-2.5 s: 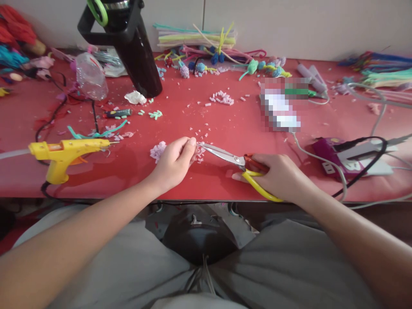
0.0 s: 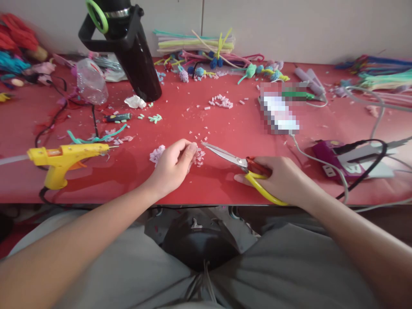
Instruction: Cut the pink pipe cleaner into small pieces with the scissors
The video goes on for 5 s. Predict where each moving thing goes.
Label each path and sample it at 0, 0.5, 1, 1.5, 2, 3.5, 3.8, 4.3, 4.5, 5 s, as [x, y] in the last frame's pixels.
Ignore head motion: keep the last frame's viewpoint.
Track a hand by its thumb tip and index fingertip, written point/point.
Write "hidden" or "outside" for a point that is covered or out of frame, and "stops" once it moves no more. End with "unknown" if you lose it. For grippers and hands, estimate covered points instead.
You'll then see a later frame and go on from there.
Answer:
scissors with yellow and red handles: [246, 165] [244, 166] [244, 166] [243, 167] [243, 167] [242, 169] [244, 170] [244, 166] [243, 167] [261, 146]
short pink pipe cleaner piece: hidden hidden hidden hidden hidden hidden hidden hidden [206, 106] [208, 154]
left hand: [197, 145]/[192, 160] [195, 145]/[193, 160] [190, 142]/[185, 161] [195, 142]/[190, 160] [195, 143]/[190, 161] [165, 127]/[160, 130] [186, 107]/[185, 107] [206, 106]/[203, 103] [206, 106]/[202, 106] [202, 152]/[198, 156]
right hand: [234, 179]/[267, 178] [233, 178]/[266, 178] [233, 179]/[266, 177] [233, 179]/[266, 177] [233, 180]/[266, 178] [234, 179]/[262, 180] [238, 178]/[260, 179] [238, 176]/[258, 175] [237, 176]/[258, 175] [242, 160]/[251, 173]

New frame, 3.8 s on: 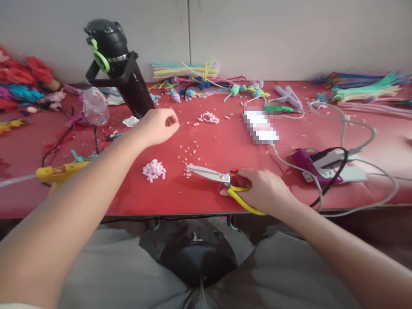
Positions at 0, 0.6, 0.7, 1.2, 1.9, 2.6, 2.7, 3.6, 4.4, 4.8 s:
scissors with yellow and red handles: [229, 180] [229, 177] [229, 177] [236, 159] [217, 158] [219, 158] [218, 158] [237, 170] [232, 180] [232, 180]
short pink pipe cleaner piece: hidden hidden [196, 123] [193, 167] [198, 180] [199, 180] [199, 180] [184, 166] stops
left hand: [176, 127]/[175, 126] [196, 124]/[193, 121] [196, 123]/[193, 123] [187, 166]/[184, 169] [192, 178]/[193, 180] [194, 179]/[194, 182] [194, 179]/[194, 182] [183, 167]/[178, 180] [183, 163]/[180, 178] [185, 164]/[180, 179]
right hand: [224, 188]/[244, 188] [224, 186]/[243, 185] [223, 186]/[243, 185] [219, 172]/[232, 183] [196, 179]/[216, 179] [199, 182]/[216, 179] [198, 184]/[216, 180] [227, 184]/[253, 181] [225, 191]/[253, 187] [223, 189]/[251, 187]

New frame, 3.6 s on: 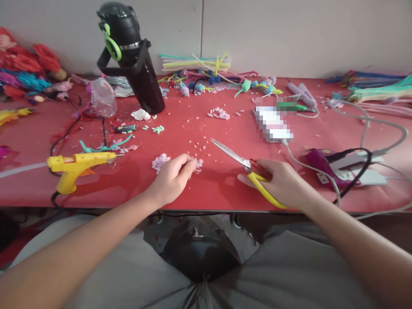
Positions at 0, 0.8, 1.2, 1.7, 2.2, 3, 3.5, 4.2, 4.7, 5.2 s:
scissors with yellow and red handles: [250, 167] [244, 177] stops

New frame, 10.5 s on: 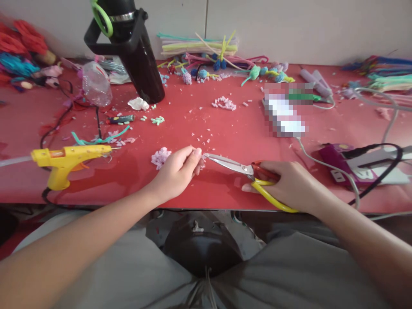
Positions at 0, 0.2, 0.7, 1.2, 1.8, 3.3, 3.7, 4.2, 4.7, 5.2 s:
short pink pipe cleaner piece: [203, 154] [203, 155] [203, 155] [203, 154] [203, 154] [202, 154] [202, 154] [203, 154] [202, 153] [163, 147]
left hand: [201, 150]/[197, 170] [202, 150]/[197, 170] [202, 150]/[196, 169] [201, 150]/[197, 169] [202, 149]/[196, 169] [199, 149]/[195, 169] [201, 149]/[197, 170] [201, 149]/[196, 169] [202, 150]/[199, 169] [158, 145]/[160, 152]

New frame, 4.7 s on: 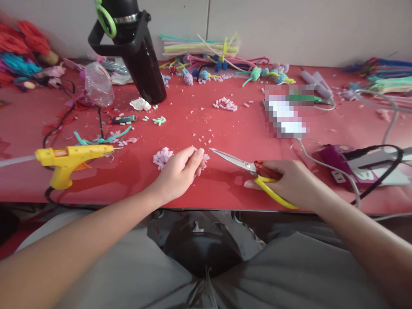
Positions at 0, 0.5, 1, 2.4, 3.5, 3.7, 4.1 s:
scissors with yellow and red handles: [254, 170] [253, 172] [249, 173] [246, 172] [234, 145] stops
short pink pipe cleaner piece: [204, 154] [165, 147] hidden hidden hidden hidden hidden
short pink pipe cleaner piece: hidden hidden hidden [209, 95] [210, 169] stops
left hand: [205, 150]/[201, 169] [160, 145]/[162, 152] [189, 115]/[189, 116] [208, 96]/[206, 100] [203, 167]/[205, 173] [205, 167]/[205, 170] [205, 170]/[207, 174]
right hand: [244, 185]/[277, 182] [243, 186]/[277, 182] [240, 185]/[267, 183] [242, 184]/[264, 181] [212, 173]/[227, 171] stops

